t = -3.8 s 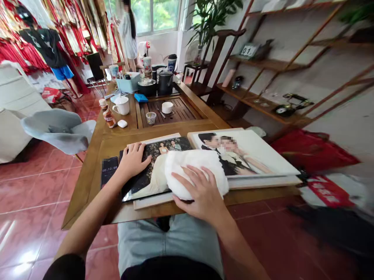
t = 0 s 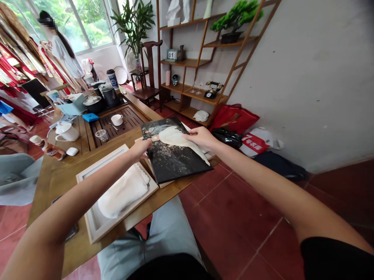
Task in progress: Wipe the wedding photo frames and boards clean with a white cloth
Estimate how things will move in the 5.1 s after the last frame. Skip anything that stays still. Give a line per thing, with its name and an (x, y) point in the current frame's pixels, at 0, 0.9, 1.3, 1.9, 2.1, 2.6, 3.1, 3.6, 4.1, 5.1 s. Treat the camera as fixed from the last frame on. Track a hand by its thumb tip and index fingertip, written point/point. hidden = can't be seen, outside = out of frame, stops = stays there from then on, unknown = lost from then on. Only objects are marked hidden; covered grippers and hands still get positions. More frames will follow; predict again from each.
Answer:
white cloth: (124, 192) (124, 192) (124, 192) (124, 189) (129, 187) (129, 182) (124, 179) (125, 176) (125, 178) (128, 173)
left hand: (154, 143)/(154, 145) (139, 189)/(150, 192) unknown

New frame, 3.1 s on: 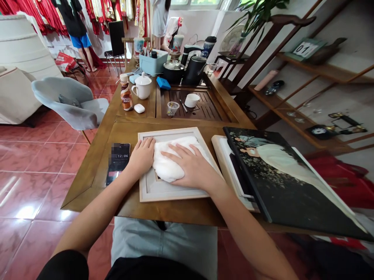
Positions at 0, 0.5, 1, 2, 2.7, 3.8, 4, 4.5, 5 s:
white cloth: (178, 159) (180, 157) (180, 160) (187, 157) (180, 163) (179, 163) (189, 157) (187, 158) (186, 158)
right hand: (169, 179)/(161, 153) (175, 171)/(169, 153) (183, 175)/(171, 162) (184, 172)/(178, 162) (183, 177)/(174, 168) (184, 178)/(174, 170) (184, 172)/(177, 161) (189, 174)/(175, 162) (184, 173)/(172, 160)

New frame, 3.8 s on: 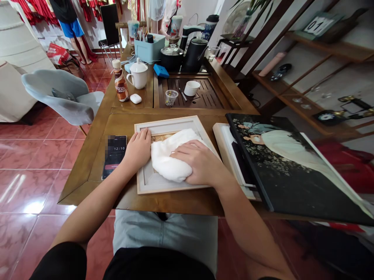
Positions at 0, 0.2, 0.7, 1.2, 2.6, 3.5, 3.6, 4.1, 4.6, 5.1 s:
white cloth: (178, 155) (188, 148) (186, 149) (185, 148) (178, 152) (187, 147) (186, 148) (179, 152) (188, 146) (183, 149)
right hand: (183, 170)/(173, 161) (183, 163)/(176, 152) (187, 164)/(173, 153) (183, 164)/(171, 151) (180, 167)/(168, 156) (183, 164)/(174, 154) (183, 164)/(173, 154) (182, 167)/(170, 157) (183, 163)/(175, 152) (181, 165)/(171, 155)

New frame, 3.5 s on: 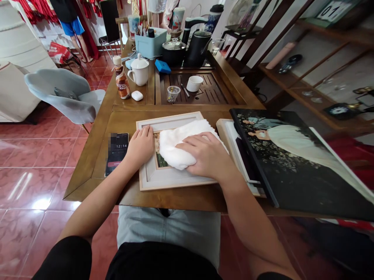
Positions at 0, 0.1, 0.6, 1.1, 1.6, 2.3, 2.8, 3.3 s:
white cloth: (189, 144) (188, 145) (181, 149) (190, 143) (185, 146) (184, 148) (182, 148) (191, 142)

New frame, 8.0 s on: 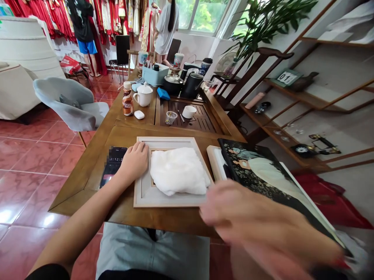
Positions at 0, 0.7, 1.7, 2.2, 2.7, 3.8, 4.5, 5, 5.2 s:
white cloth: (178, 171) (178, 165) (178, 168) (178, 168) (178, 168) (180, 163) (181, 163) (176, 166) (182, 162)

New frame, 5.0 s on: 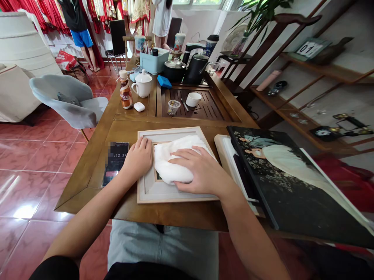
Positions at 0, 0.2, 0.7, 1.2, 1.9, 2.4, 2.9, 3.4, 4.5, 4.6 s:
white cloth: (180, 159) (187, 154) (181, 159) (186, 154) (188, 154) (188, 155) (184, 158) (185, 155) (183, 157) (183, 157)

